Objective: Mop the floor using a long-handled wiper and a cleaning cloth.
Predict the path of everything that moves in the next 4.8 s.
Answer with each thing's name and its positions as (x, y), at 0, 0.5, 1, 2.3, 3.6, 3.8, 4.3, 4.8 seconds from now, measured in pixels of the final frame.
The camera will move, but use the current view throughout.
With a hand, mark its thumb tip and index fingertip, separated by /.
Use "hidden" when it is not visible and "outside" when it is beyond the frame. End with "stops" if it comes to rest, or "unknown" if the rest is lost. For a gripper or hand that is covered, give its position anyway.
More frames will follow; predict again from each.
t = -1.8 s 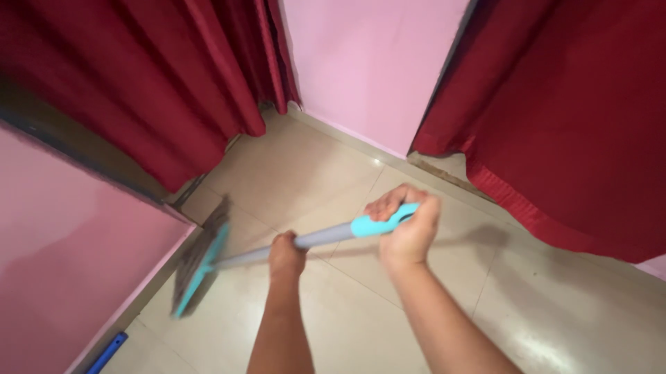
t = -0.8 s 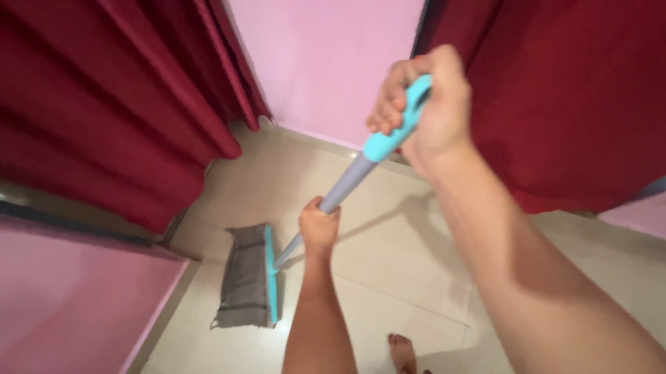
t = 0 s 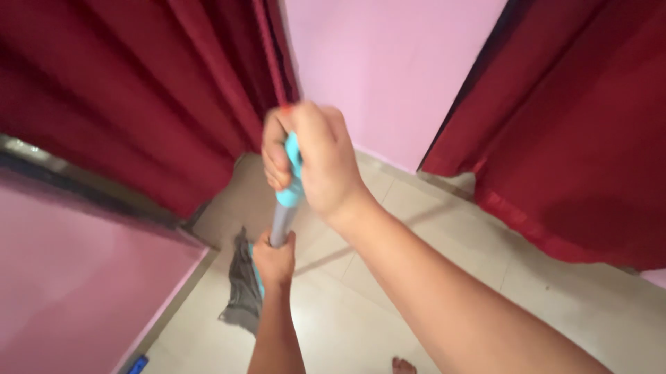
gray and turquoise long-handled wiper: (280, 231) (407, 167) (376, 189) (483, 182) (369, 214) (381, 194) (509, 216) (435, 223)
gray cleaning cloth: (240, 286) (321, 195) (300, 196) (388, 164) (309, 224) (320, 218) (401, 240) (364, 248)
left hand: (290, 228)/(281, 228) (400, 173)/(392, 173) (366, 199)/(361, 193) (453, 187)/(448, 188) (348, 216)/(340, 211) (358, 196)/(349, 189) (482, 213)/(471, 212) (411, 221)/(402, 220)
right hand: (288, 106)/(287, 161) (597, 68)/(548, 116) (538, 134)/(489, 162) outside (497, 158)/(468, 188) (542, 118)/(502, 156) outside (651, 143)/(599, 184)

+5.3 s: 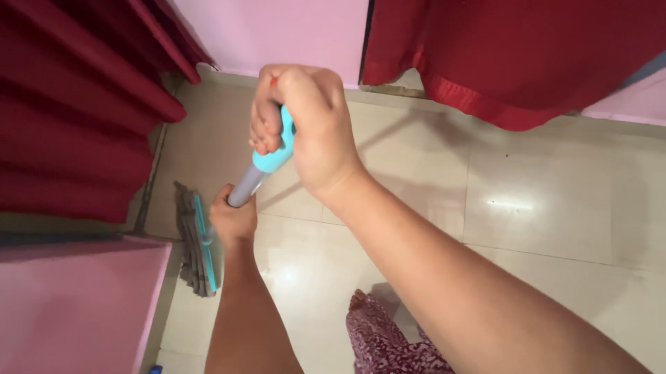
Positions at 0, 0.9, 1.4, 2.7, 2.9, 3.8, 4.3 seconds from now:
gray and turquoise long-handled wiper: (241, 193) (442, 140) (441, 170) (435, 164) (530, 164) (544, 165) (469, 154)
gray cleaning cloth: (190, 241) (335, 197) (381, 212) (349, 175) (434, 160) (479, 170) (403, 156)
left hand: (251, 191)/(243, 195) (418, 145)/(410, 144) (405, 175)/(395, 170) (400, 163)/(396, 162) (474, 161)/(472, 158) (476, 164)/(466, 161) (418, 153)/(412, 147)
right hand: (279, 79)/(277, 128) outside outside/(636, 98) outside/(645, 157) outside outside outside

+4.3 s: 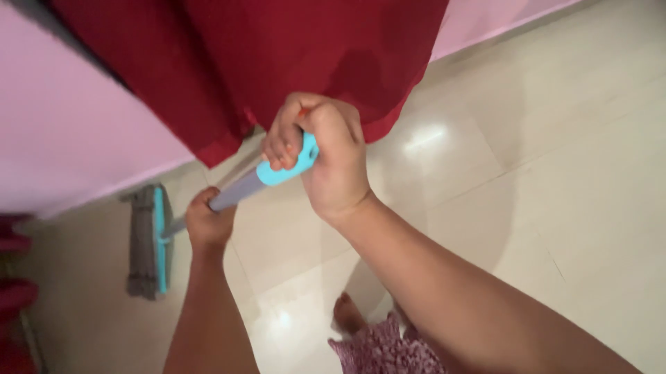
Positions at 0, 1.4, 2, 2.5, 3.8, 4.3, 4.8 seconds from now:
gray and turquoise long-handled wiper: (224, 199) (322, 154) (286, 171) (196, 254) (325, 191) (223, 230) (142, 279)
gray cleaning cloth: (142, 242) (240, 215) (197, 229) (90, 289) (256, 233) (141, 262) (26, 328)
left hand: (231, 199)/(223, 197) (324, 161)/(313, 166) (296, 174)/(285, 178) (209, 253)/(201, 253) (320, 198)/(312, 200) (232, 228)/(228, 228) (171, 270)/(165, 271)
right hand: (306, 113)/(299, 149) outside/(446, 15) (415, 14)/(405, 77) (263, 211)/(259, 233) (434, 80)/(428, 131) (292, 158)/(289, 188) (183, 231)/(185, 256)

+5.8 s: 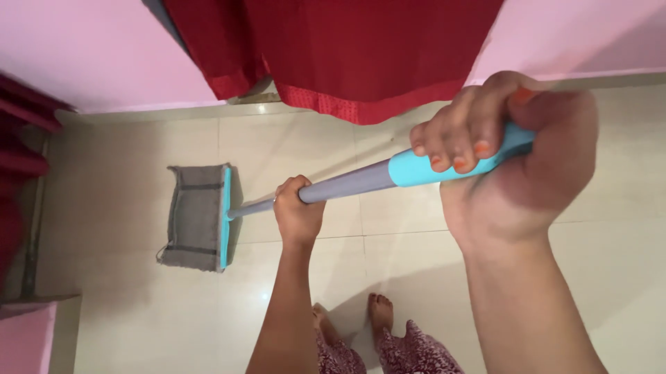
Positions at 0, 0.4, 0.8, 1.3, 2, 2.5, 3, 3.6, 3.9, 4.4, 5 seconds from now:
gray and turquoise long-handled wiper: (315, 192) (268, 210) (148, 241) (82, 259) (245, 228) (204, 243) (118, 263) (78, 292) (135, 271) (293, 233) (443, 244)
gray cleaning cloth: (195, 218) (153, 231) (20, 265) outside (69, 271) (41, 285) outside outside outside (143, 229) (330, 215)
left hand: (319, 192)/(312, 191) (276, 208)/(272, 207) (176, 235)/(172, 234) (129, 249)/(120, 250) (266, 223)/(261, 223) (236, 234)/(229, 233) (162, 251)/(152, 252) (125, 276)/(115, 273) (172, 254)/(168, 252) (299, 219)/(295, 220) (406, 230)/(401, 228)
right hand: (534, 103)/(504, 163) (428, 132)/(414, 175) (239, 192)/(229, 223) (146, 209)/(138, 237) (423, 133)/(413, 191) (355, 157)/(349, 207) (188, 189)/(180, 223) (115, 242)/(107, 274) (211, 225)/(204, 259) (538, 257)/(483, 301) outside

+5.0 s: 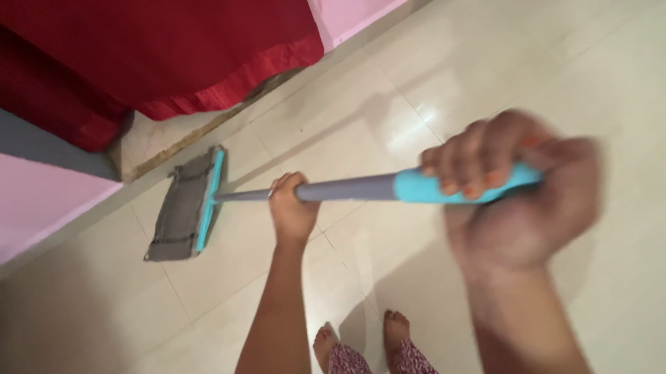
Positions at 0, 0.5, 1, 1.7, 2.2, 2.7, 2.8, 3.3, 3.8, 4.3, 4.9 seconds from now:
gray and turquoise long-handled wiper: (313, 191) (330, 173) (337, 183) (495, 214) (404, 182) (394, 171) (394, 173) (420, 207) (350, 200) (263, 213) (295, 184)
gray cleaning cloth: (181, 208) (210, 177) (200, 178) (357, 177) (309, 164) (279, 158) (280, 160) (293, 179) (246, 195) (147, 212) (167, 212)
left hand: (315, 191)/(307, 191) (325, 184)/(318, 180) (333, 191)/(327, 191) (462, 217)/(459, 217) (370, 193)/(366, 189) (367, 181)/(363, 180) (367, 183)/(364, 182) (396, 219)/(390, 217) (335, 209)/(330, 207) (260, 221)/(253, 219) (298, 193)/(290, 189)
right hand: (556, 140)/(509, 187) (571, 108)/(525, 162) (574, 130)/(543, 173) outside (634, 165)/(608, 191) (638, 136)/(611, 160) (639, 134)/(612, 160) outside (575, 133)/(547, 171) (391, 167)/(381, 193) (506, 83)/(486, 122)

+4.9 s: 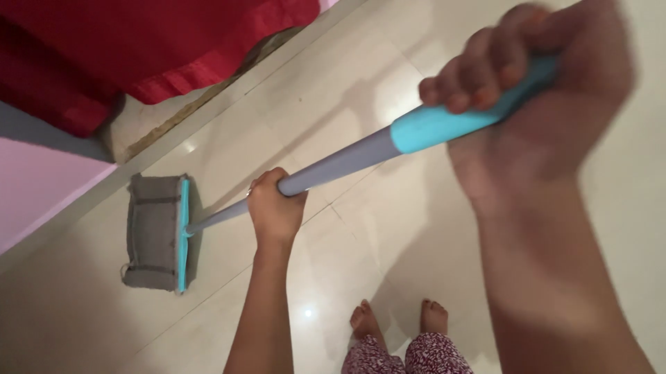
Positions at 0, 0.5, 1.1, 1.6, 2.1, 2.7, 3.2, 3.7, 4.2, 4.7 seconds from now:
gray and turquoise long-handled wiper: (297, 183) (284, 206) (187, 224) (251, 201) (321, 182) (209, 267) (203, 274) (244, 234) (273, 215) (173, 271)
gray cleaning cloth: (153, 232) (150, 260) (57, 296) (85, 293) (139, 279) (68, 316) (46, 345) (102, 317) (146, 286) (38, 343)
left hand: (300, 189)/(291, 187) (292, 208)/(282, 207) (206, 223)/(194, 220) (265, 204)/(254, 203) (328, 189)/(316, 184) (215, 263)/(205, 261) (215, 275)/(203, 270) (262, 235)/(254, 230) (289, 218)/(279, 217) (205, 264)/(192, 259)
right hand: (556, 35)/(531, 90) (500, 55)/(470, 112) (277, 110)/(280, 147) (418, 26)/(412, 72) outside/(559, 58) (316, 203)/(311, 227) (310, 192)/(305, 215) (515, 0)/(470, 89) (510, 5)/(487, 82) (319, 109)/(323, 155)

